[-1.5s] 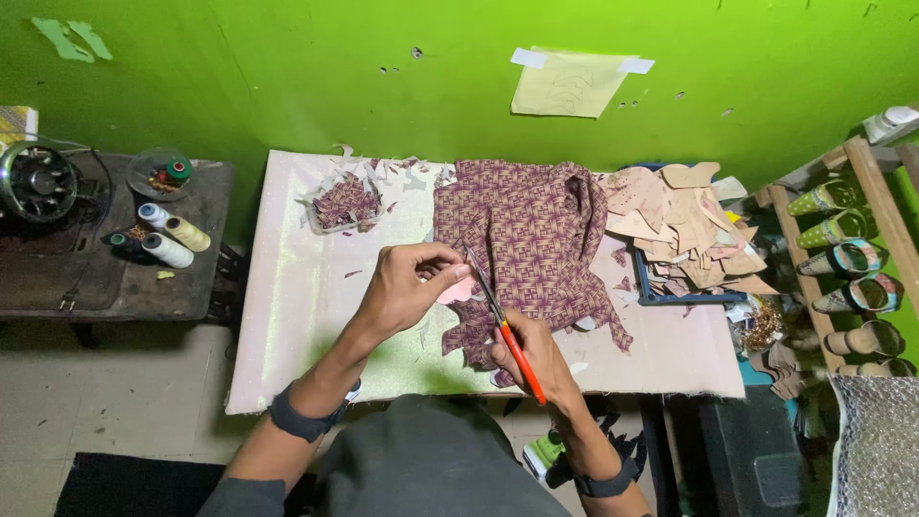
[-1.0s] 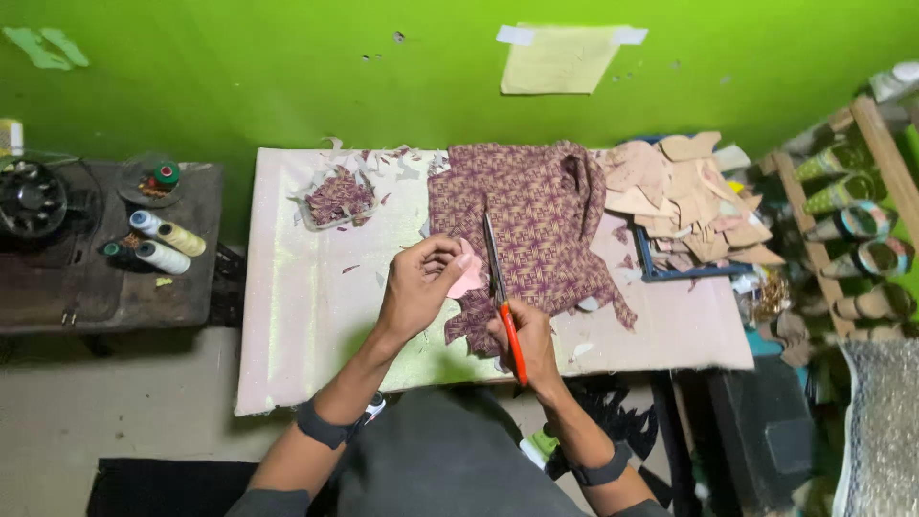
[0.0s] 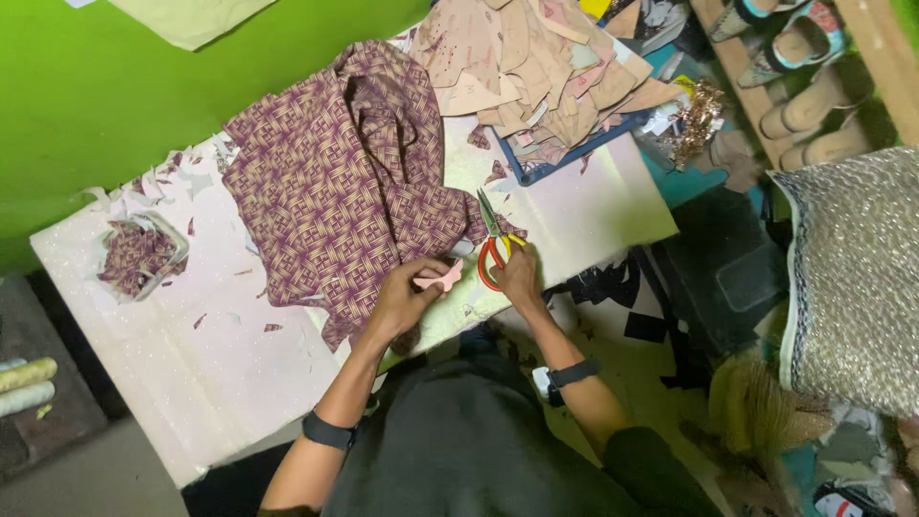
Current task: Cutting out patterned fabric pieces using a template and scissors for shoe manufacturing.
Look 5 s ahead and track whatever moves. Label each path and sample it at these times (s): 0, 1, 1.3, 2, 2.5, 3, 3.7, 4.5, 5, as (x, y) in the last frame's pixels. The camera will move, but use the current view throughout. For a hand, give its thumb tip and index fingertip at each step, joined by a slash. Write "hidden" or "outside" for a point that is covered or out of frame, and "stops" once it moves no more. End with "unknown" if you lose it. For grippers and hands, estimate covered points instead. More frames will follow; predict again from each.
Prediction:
small pink template: (442, 277) (385, 291) (318, 316) (135, 316) (170, 308) (207, 299) (398, 334) (388, 416) (350, 377)
large purple patterned fabric: (352, 187) (352, 187) (352, 187) (352, 187) (352, 187) (352, 187) (362, 201) (343, 205) (321, 210)
small patterned fabric cutout: hidden (375, 308) (274, 346) (125, 333) (53, 287) hidden hidden hidden hidden
left hand: (442, 287)/(446, 272) (374, 317)/(368, 300) (268, 354)/(265, 338) (119, 338)/(119, 332) (67, 293)/(39, 290) (179, 328)/(181, 329) (357, 355)/(319, 338) (293, 375)/(279, 366) (53, 302)/(36, 317)
right hand: (495, 268)/(510, 242) (398, 263)/(396, 261) (314, 287)/(309, 291) (152, 315)/(157, 316) (111, 271)/(115, 267) (201, 298)/(204, 271) (393, 316)/(397, 309) (368, 401)/(367, 387) (235, 247)/(237, 234)

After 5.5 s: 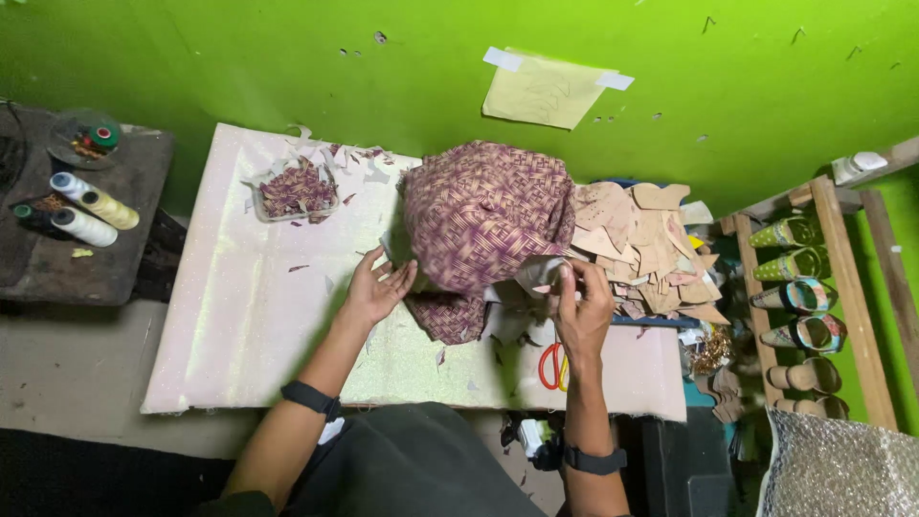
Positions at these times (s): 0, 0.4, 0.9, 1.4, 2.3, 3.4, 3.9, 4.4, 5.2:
small pink template: (547, 287) (578, 301) (545, 274) (509, 307) (412, 267) (408, 258) (419, 253) stops
left hand: (382, 249)/(391, 258) (441, 245)/(449, 274) (408, 205)/(450, 222) (411, 233)/(422, 224) (387, 252)/(412, 255) (395, 255)/(407, 247) (409, 252)/(420, 239) stops
right hand: (565, 269)/(567, 264) (599, 280)/(597, 278) (564, 255)/(562, 252) (506, 303)/(506, 303) (432, 260)/(436, 259) (427, 263)/(444, 267) (440, 262)/(436, 252) (445, 251)/(446, 246) (430, 282)/(449, 251)

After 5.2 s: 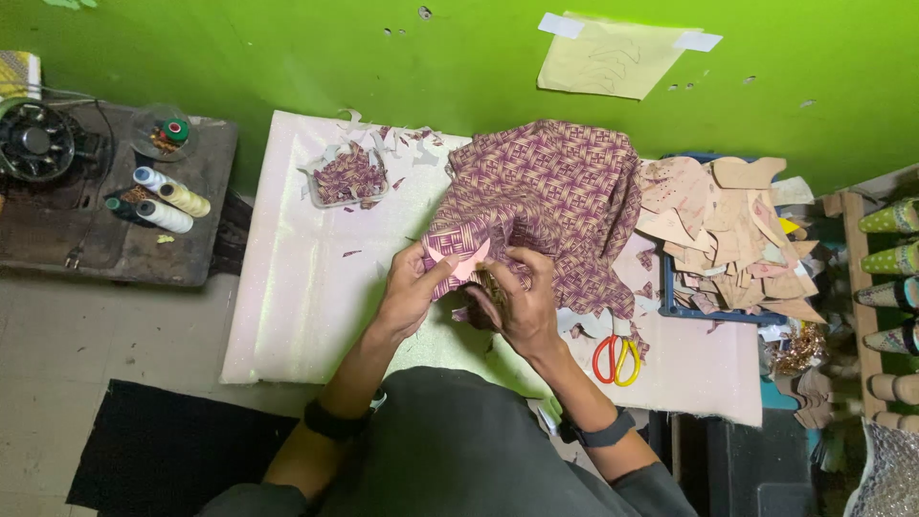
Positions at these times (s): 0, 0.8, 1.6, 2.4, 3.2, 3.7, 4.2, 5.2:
scissors with orange and yellow handles: (615, 348) (615, 348) (615, 348) (651, 344) (612, 345) (661, 372) (552, 367) (515, 319)
small pink template: (461, 264) (455, 271) (455, 267) (482, 287) (509, 297) (524, 286) (495, 273) (494, 260)
large purple patterned fabric: (543, 213) (545, 213) (545, 212) (572, 218) (593, 228) (604, 231) (579, 239) (569, 217)
left hand: (454, 259)/(461, 242) (451, 264)/(460, 253) (456, 271)/(458, 245) (480, 292)/(488, 266) (513, 301)/(510, 278) (528, 294)/(525, 268) (504, 277)/(497, 248) (496, 267)/(491, 248)
right hand: (473, 291)/(494, 261) (474, 286)/(476, 267) (482, 282)/(481, 263) (600, 335)/(611, 323) (603, 357)/(627, 343) (643, 390)/(638, 383) (556, 376)/(510, 373) (514, 326)/(480, 330)

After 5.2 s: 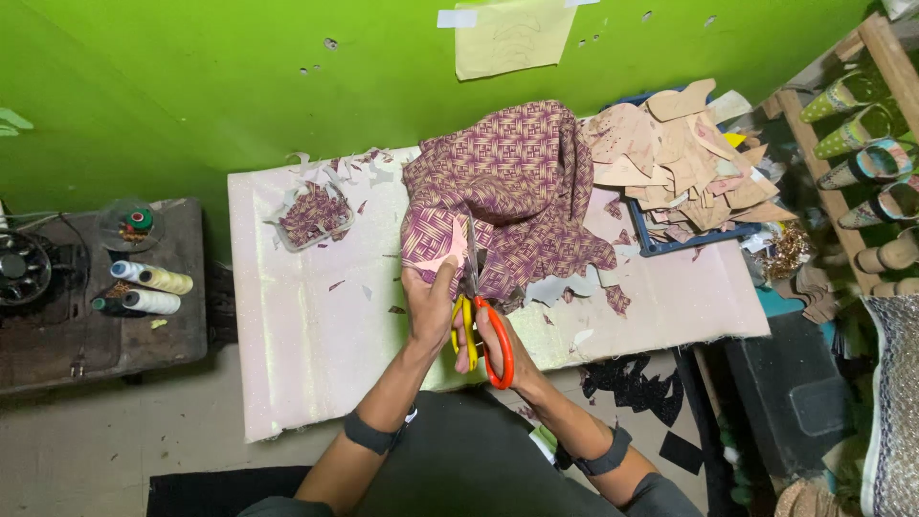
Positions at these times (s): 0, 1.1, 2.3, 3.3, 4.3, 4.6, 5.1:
scissors with orange and yellow handles: (477, 302) (523, 303) (537, 307) (529, 309) (561, 316) (554, 302) (541, 277)
small pink template: (449, 254) (478, 253) (488, 260) (478, 265) (453, 257) (465, 264) (454, 266)
large purple patterned fabric: (505, 194) (525, 197) (530, 199) (522, 206) (525, 208) (519, 203) (515, 195)
left hand: (452, 260)/(444, 244) (482, 259)/(466, 240) (488, 269)/(475, 244) (476, 273)/(463, 246) (446, 265)/(440, 224) (459, 269)/(455, 225) (450, 269)/(445, 226)
right hand: (484, 310)/(457, 324) (525, 316)/(503, 334) (544, 312)/(514, 337) (542, 321)/(520, 342) (589, 327)/(561, 346) (580, 313)/(550, 333) (572, 285)/(543, 309)

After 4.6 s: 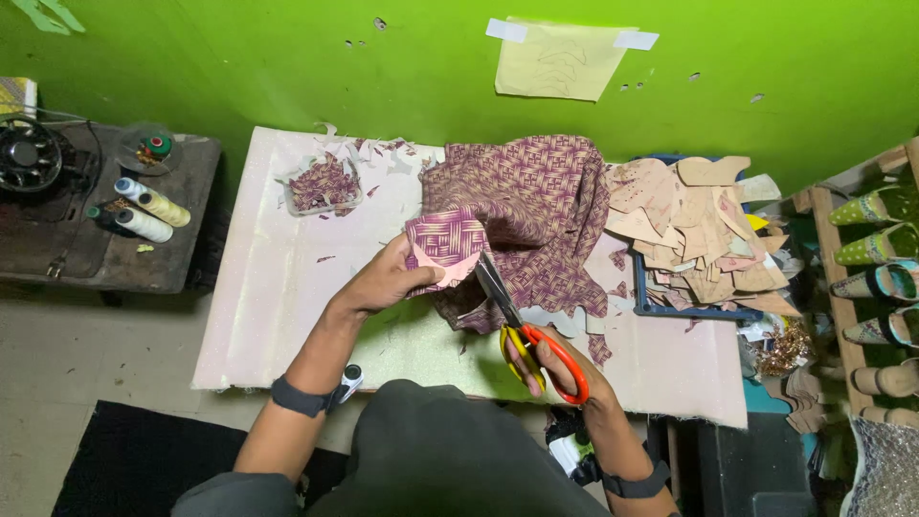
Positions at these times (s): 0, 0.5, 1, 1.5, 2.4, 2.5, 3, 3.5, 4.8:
scissors with orange and yellow handles: (520, 329) (518, 304) (508, 293) (515, 305) (526, 317) (526, 318) (514, 311) (512, 310) (507, 305)
small pink template: (449, 271) (439, 271) (428, 272) (428, 284) (435, 295) (436, 297) (447, 298) (453, 299) (474, 277)
left hand: (442, 274)/(450, 232) (434, 273)/(441, 230) (418, 274)/(438, 234) (416, 284)/(439, 251) (421, 296)/(442, 273) (422, 298)/(443, 275) (431, 300)/(450, 272) (438, 301)/(453, 274) (463, 284)/(469, 240)
right hand: (544, 347)/(514, 361) (544, 318)/(514, 335) (540, 306)/(519, 322) (551, 328)/(540, 326) (564, 358)/(545, 327) (573, 354)/(542, 328) (573, 345)/(528, 324) (573, 345)/(512, 322) (545, 340)/(517, 327)

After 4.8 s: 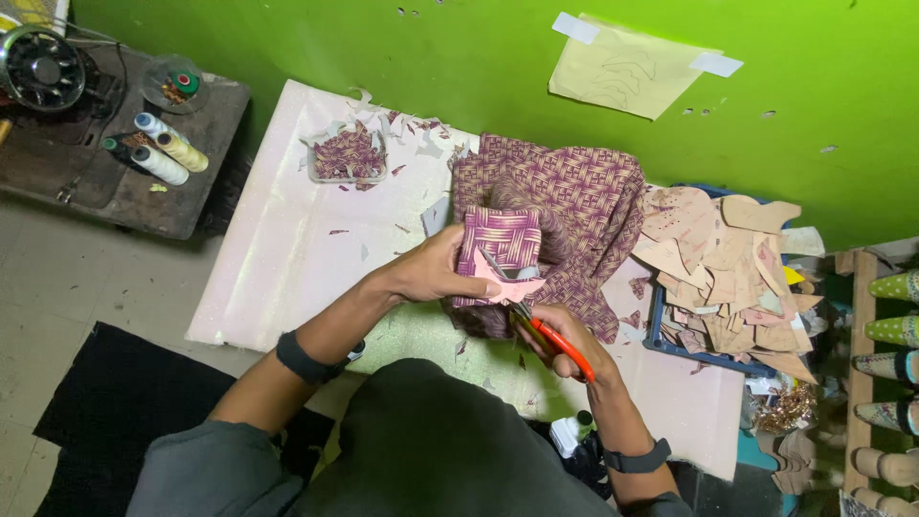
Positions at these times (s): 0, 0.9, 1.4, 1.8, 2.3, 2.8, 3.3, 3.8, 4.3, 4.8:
scissors with orange and yellow handles: (533, 320) (528, 319) (534, 322) (547, 326) (524, 297) (496, 312) (526, 342) (656, 367) (691, 384) (677, 391)
small pink template: (504, 287) (504, 302) (482, 328) (460, 318) (426, 301) (412, 301) (442, 313) (577, 335) (636, 317) (637, 298)
large purple patterned fabric: (549, 227) (548, 226) (551, 228) (520, 235) stops
small patterned fabric cutout: hidden hidden (468, 295) (442, 295) (401, 295) (393, 288) (424, 300) (561, 318) (625, 298) (626, 281)
left hand: (493, 293)/(505, 246) (494, 305)/(514, 252) (469, 325)/(486, 294) (340, 306)/(367, 277) (426, 313)/(414, 231) (404, 297)/(411, 281) (432, 321)/(433, 294) (580, 357)/(574, 315) (642, 332)/(632, 290) (636, 320)/(623, 257)
right hand: (569, 368)/(536, 342) (552, 356)/(529, 340) (563, 370)/(547, 343) (532, 377)/(543, 344) (466, 318)/(491, 305) (439, 302)/(465, 304) (474, 333)/(496, 342) (600, 360)/(623, 366) (669, 410)/(671, 398) (705, 438)/(656, 400)

